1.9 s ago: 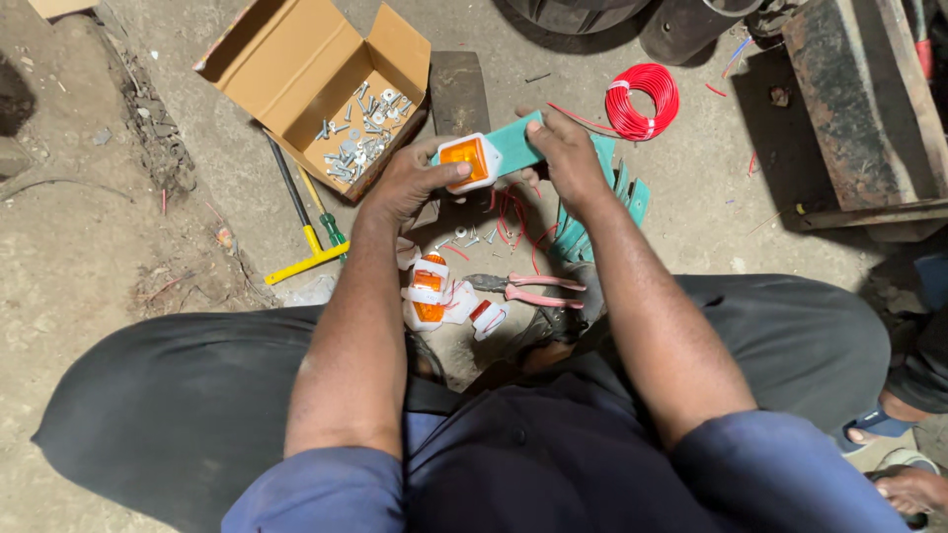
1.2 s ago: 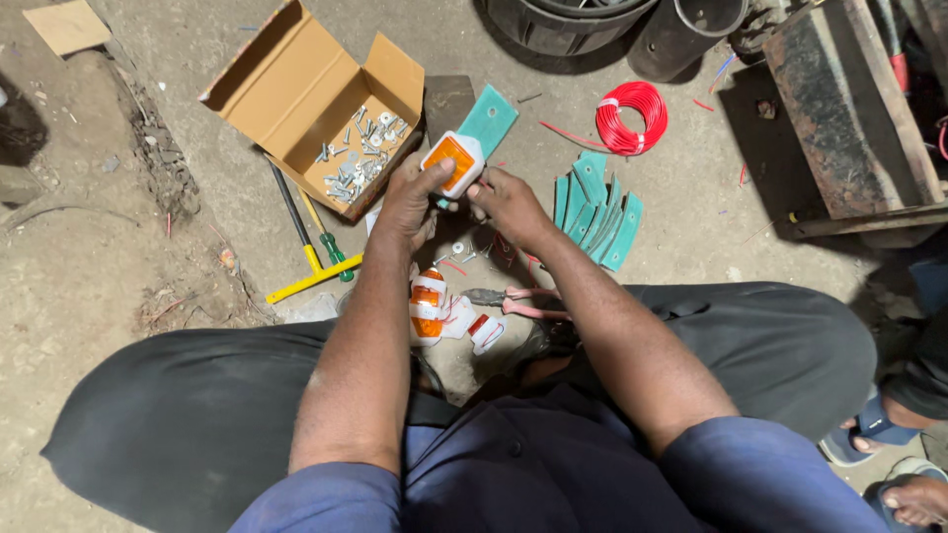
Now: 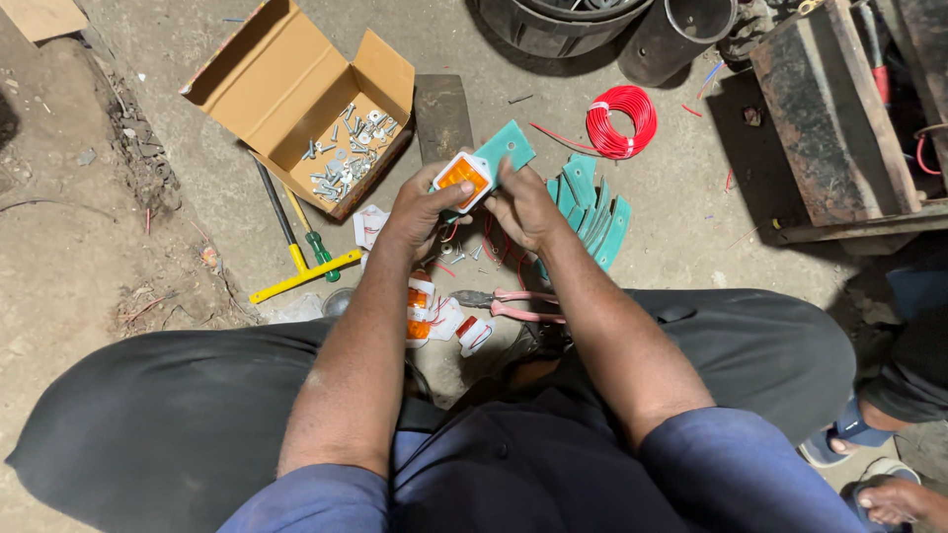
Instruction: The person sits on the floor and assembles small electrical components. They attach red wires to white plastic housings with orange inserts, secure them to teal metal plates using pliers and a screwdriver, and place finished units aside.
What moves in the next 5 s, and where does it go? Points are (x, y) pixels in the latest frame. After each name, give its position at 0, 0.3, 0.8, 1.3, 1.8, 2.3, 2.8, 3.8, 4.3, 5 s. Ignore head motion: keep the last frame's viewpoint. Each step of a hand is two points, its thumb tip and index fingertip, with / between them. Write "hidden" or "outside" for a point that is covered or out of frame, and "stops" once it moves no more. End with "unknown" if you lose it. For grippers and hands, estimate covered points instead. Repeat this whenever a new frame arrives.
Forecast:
orange and white light on teal plate: (477, 172) (474, 174) (478, 175) (438, 185) (438, 205) (439, 202) stops
left hand: (467, 184)/(463, 162) (468, 191)/(461, 159) (475, 192)/(469, 168) (436, 195)/(427, 182) (439, 219)/(427, 202) (444, 217)/(429, 199) (448, 217)/(432, 196) (451, 224)/(430, 198) stops
right hand: (509, 155)/(481, 143) (520, 143)/(485, 150) (524, 146)/(488, 155) (482, 224)/(477, 223) (467, 263)/(457, 256) (468, 261)/(464, 257) (477, 263)/(473, 259) (470, 179)/(465, 174) (510, 108)/(500, 110) (454, 190)/(450, 184)

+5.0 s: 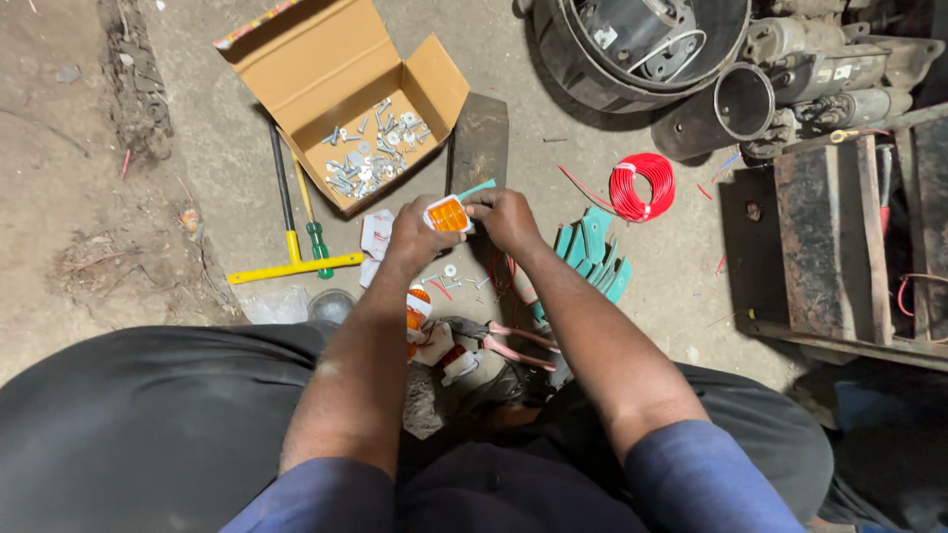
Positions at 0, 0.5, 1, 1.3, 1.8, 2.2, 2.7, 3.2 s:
pink-handled pliers: (498, 336) (498, 336) (498, 336) (498, 336) (484, 337) (502, 318) (502, 242) (498, 227)
right hand: (467, 207)/(465, 199) (468, 210)/(462, 199) (469, 208)/(468, 199) (466, 206)/(466, 196) (484, 344)/(495, 319) (521, 334)/(530, 306) (510, 239)/(501, 252) (498, 235)/(502, 233)

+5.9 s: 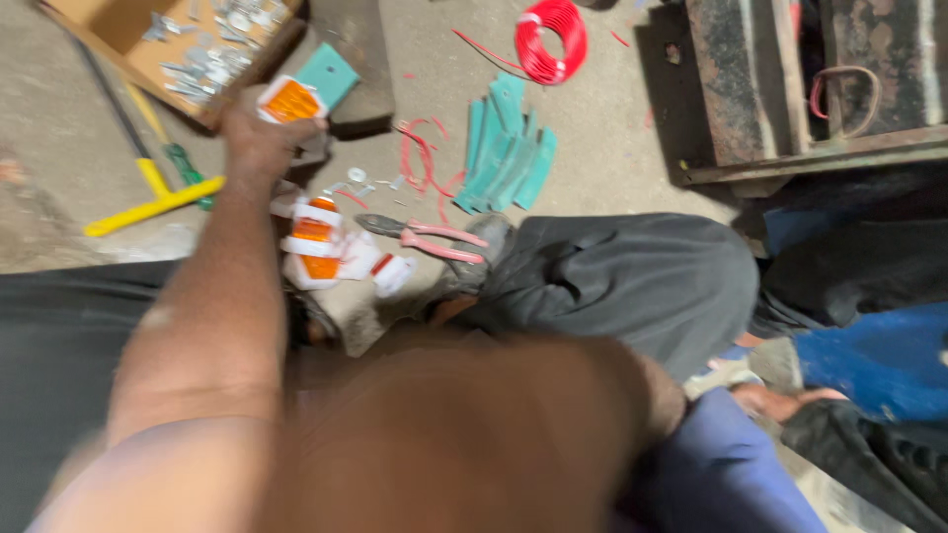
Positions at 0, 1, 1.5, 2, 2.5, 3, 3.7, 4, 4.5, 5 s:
orange and white light on teal plate: (307, 90) (397, 101) (402, 99) outside outside outside outside (364, 59) (358, 62) (358, 51)
screwdriver with green handle and yellow shaft: (161, 136) (158, 133) (121, 99) outside outside outside outside outside outside (493, 198)
left hand: (327, 121)/(300, 95) (191, 162)/(170, 162) (187, 134)/(149, 140) outside outside outside (247, 96)/(217, 53) (210, 57)/(171, 20) (265, 70)/(250, 51) (478, 172)/(479, 141)
right hand: (371, 504)/outside (383, 117)/(389, 108) (379, 113)/(390, 106) (421, 22)/outside outside outside outside (342, 76)/(377, 51) outside outside

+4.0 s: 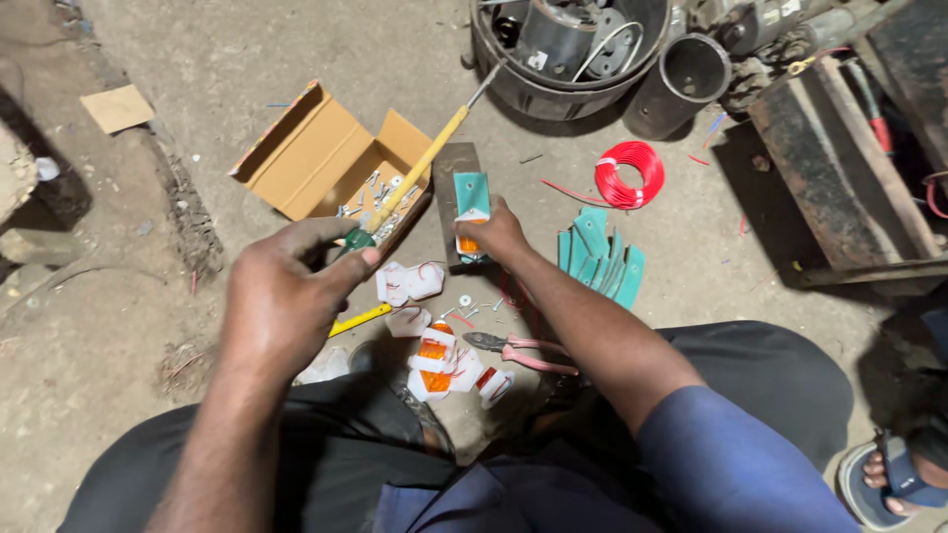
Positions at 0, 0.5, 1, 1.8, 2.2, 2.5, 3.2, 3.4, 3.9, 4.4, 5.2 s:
orange and white light on teal plate: (471, 218) (467, 227) (466, 229) (466, 229) (466, 229) (466, 229) (466, 229) (466, 229) (475, 223) (540, 149) (675, 44)
screwdriver with green handle and yellow shaft: (410, 179) (425, 170) hidden (545, 273) (529, 293) (477, 174) (398, 128) (378, 167) (381, 235) (431, 232) (518, 234)
left hand: (374, 255)/(354, 233) (404, 246)/(395, 233) (561, 310)/(561, 282) (413, 201)/(439, 186) (464, 264)/(458, 239) (411, 239)/(396, 200) (343, 231)/(319, 190) (350, 245)/(322, 203) (349, 296)/(330, 267) (375, 290)/(355, 258) (428, 291)/(419, 274)
right hand: (455, 226)/(482, 202) (478, 157)/(464, 158) (563, 34)/(542, 28) (580, 176)/(559, 153) (559, 222)/(543, 199) (592, 140)/(596, 94) (538, 138)/(538, 136) (478, 205)/(505, 189) (463, 241)/(503, 217) (512, 146)/(528, 131) (556, 79)/(614, 40)

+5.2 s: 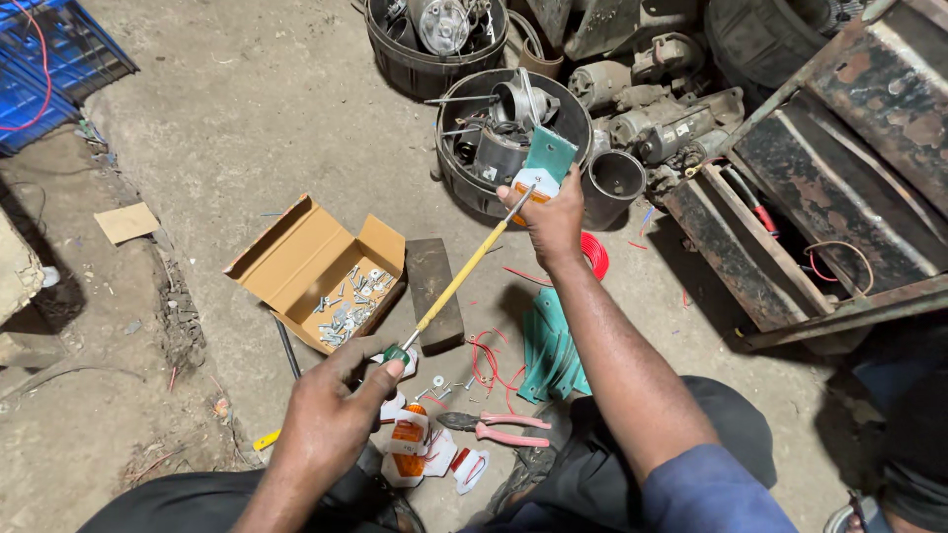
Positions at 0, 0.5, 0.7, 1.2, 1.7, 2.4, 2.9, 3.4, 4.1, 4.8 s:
orange and white light on teal plate: (539, 176) (545, 179) (545, 179) (551, 185) (559, 189) (574, 180) (581, 181) (578, 179) (585, 182) (573, 190)
screwdriver with green handle and yellow shaft: (444, 298) (442, 301) (442, 300) (434, 296) (442, 302) (446, 304) (445, 276) (440, 295) (437, 281) (441, 284)
left hand: (397, 366)/(390, 353) (385, 353)/(401, 365) (386, 353)/(401, 364) (383, 349)/(385, 345) (389, 344)/(381, 339) (384, 348)/(390, 341) (389, 355)/(383, 329) (384, 351)/(372, 322) (371, 348)/(361, 315) (393, 346)/(373, 317)
right hand: (501, 191)/(543, 162) (497, 194)/(540, 162) (497, 196)/(539, 164) (499, 203)/(544, 173) (504, 200)/(547, 175) (507, 196)/(552, 174) stops

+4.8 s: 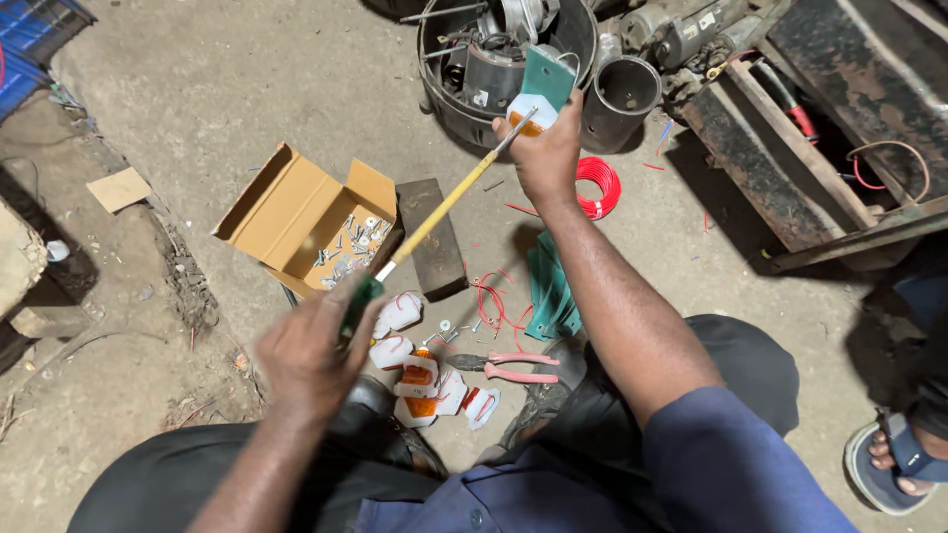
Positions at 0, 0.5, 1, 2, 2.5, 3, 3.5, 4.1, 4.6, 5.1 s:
orange and white light on teal plate: (538, 101) (533, 104) (539, 113) (520, 120) (511, 127) (502, 144) (483, 208) (443, 278) (439, 310) (440, 313)
screwdriver with green handle and yellow shaft: (425, 228) (453, 251) (434, 242) (439, 258) (427, 265) (418, 280) (415, 311) (381, 363) (378, 382) (372, 392)
left hand: (379, 298)/(356, 268) (404, 313)/(393, 277) (403, 312)/(402, 282) (400, 345)/(404, 308) (395, 340)/(390, 313) (392, 352)/(391, 323) (381, 355)/(380, 329) (334, 399)/(349, 408) (333, 418)/(345, 418) (318, 420)/(340, 433)
right hand: (498, 123)/(552, 88) (496, 125)/(558, 80) (502, 131)/(559, 94) (484, 143)/(534, 101) (479, 155)/(524, 115) (474, 173)/(514, 138) (470, 230)/(498, 198) (429, 299)/(455, 267) (436, 337)/(454, 299) (425, 337)/(454, 297)

